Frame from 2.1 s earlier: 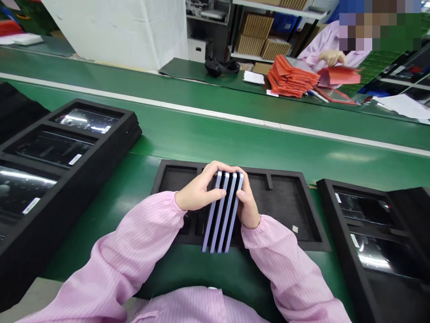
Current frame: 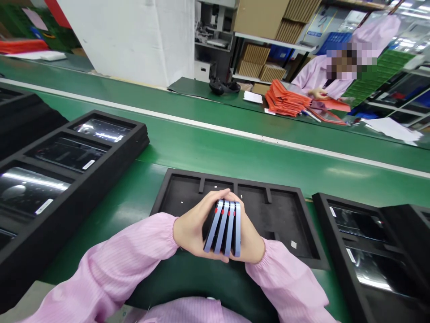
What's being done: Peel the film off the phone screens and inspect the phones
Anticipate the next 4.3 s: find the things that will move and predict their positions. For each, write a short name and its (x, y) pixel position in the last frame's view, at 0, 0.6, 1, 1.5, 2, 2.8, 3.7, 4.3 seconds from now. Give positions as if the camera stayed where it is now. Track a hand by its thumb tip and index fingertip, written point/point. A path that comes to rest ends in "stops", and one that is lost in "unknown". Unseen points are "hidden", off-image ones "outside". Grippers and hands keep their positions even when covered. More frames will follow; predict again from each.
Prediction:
lavender smartphone: (237, 230) (240, 240) (224, 223) (227, 225) (229, 226) (225, 238) (238, 235) (228, 218)
lavender smartphone: (230, 229) (232, 238) (220, 221) (221, 223) (222, 221) (219, 236) (231, 234) (228, 215)
lavender smartphone: (222, 228) (224, 237) (215, 221) (217, 223) (217, 220) (214, 235) (226, 234) (227, 213)
lavender smartphone: (213, 227) (216, 236) (211, 221) (212, 222) (213, 220) (209, 234) (218, 235) (227, 209)
left hand: (229, 274)/(233, 192) (222, 245)/(238, 219) (213, 239)/(222, 231) (201, 242)/(220, 221) (223, 188)/(224, 183) (214, 194)/(218, 190) unknown

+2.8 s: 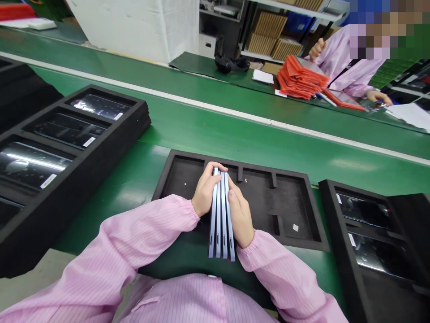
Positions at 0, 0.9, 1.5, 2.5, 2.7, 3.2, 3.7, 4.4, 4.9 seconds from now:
lavender smartphone: (230, 218) (243, 215) (233, 199) (218, 203) (223, 202) (226, 200) (221, 197) (304, 208) (300, 210)
lavender smartphone: (224, 216) (238, 222) (237, 203) (218, 214) (223, 215) (226, 205) (219, 202) (312, 205) (282, 195)
lavender smartphone: (219, 215) (230, 215) (232, 195) (215, 207) (220, 205) (222, 197) (210, 195) (222, 199) (218, 190)
lavender smartphone: (214, 214) (223, 215) (232, 192) (213, 209) (219, 208) (221, 196) (208, 193) (222, 197) (218, 187)
right hand: (230, 189)/(224, 174) (217, 205)/(221, 177) (241, 187)/(234, 174) (234, 204)/(224, 192) (229, 208)/(222, 195) (233, 194)/(236, 183) (226, 211)/(218, 172) (295, 217)/(328, 206) (267, 209)/(286, 194)

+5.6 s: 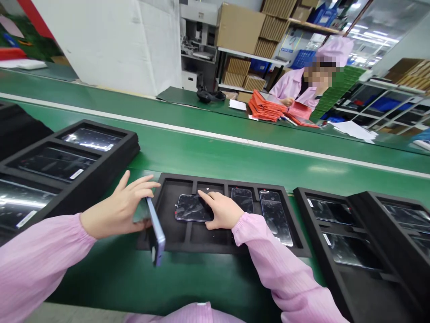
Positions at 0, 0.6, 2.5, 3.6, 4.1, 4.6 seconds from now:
lavender smartphone: (275, 217) (275, 217) hidden outside outside hidden
lavender smartphone: (243, 203) (243, 203) hidden outside outside outside
lavender smartphone: (194, 208) (210, 210) hidden outside outside outside
lavender smartphone: (155, 231) (179, 209) hidden (416, 216) outside outside
black foam tray: (223, 214) (223, 214) hidden outside outside outside
left hand: (143, 212)/(153, 199) (162, 196)/(186, 193) unknown
right hand: (208, 223)/(199, 191) (202, 209)/(218, 194) unknown

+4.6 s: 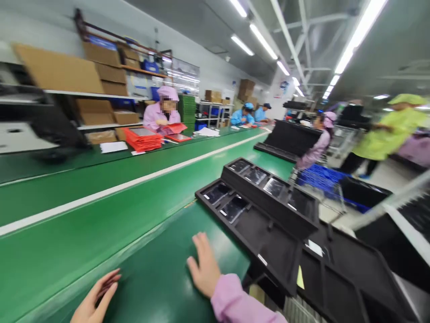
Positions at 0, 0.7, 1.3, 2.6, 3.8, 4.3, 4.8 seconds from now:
black foam tray with four phones: hidden hidden hidden hidden (136, 304) (140, 288) (140, 288)
right hand: (192, 262)/(192, 239) (97, 258)/(95, 258) (100, 258)/(102, 254) unknown

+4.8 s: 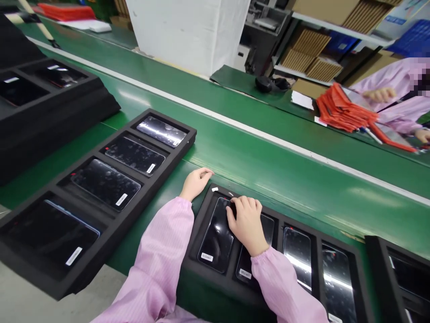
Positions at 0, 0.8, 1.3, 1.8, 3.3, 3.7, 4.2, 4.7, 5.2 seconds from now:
clear screen film with white label: (219, 233) (220, 231) (228, 237) (234, 240) (211, 235) (210, 234) (220, 232) stops
right hand: (230, 205)/(230, 202) (235, 209)/(234, 213) (243, 209)/(247, 214) (242, 207)/(247, 213) (227, 230)/(218, 208) (229, 231)/(219, 208) (271, 230)/(266, 220) (259, 222)/(260, 219) (258, 222)/(256, 215)

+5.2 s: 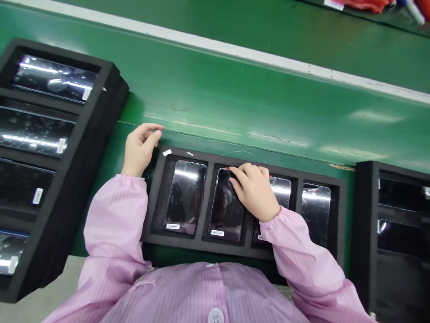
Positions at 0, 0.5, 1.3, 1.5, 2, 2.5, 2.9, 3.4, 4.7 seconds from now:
right hand: (231, 177)/(229, 169) (232, 176)/(229, 170) (242, 180)/(238, 185) (255, 182)/(251, 187) (247, 179)/(247, 174) (227, 191)/(218, 193) (225, 196)/(210, 184) (233, 200)/(220, 177) (228, 185)/(229, 165)

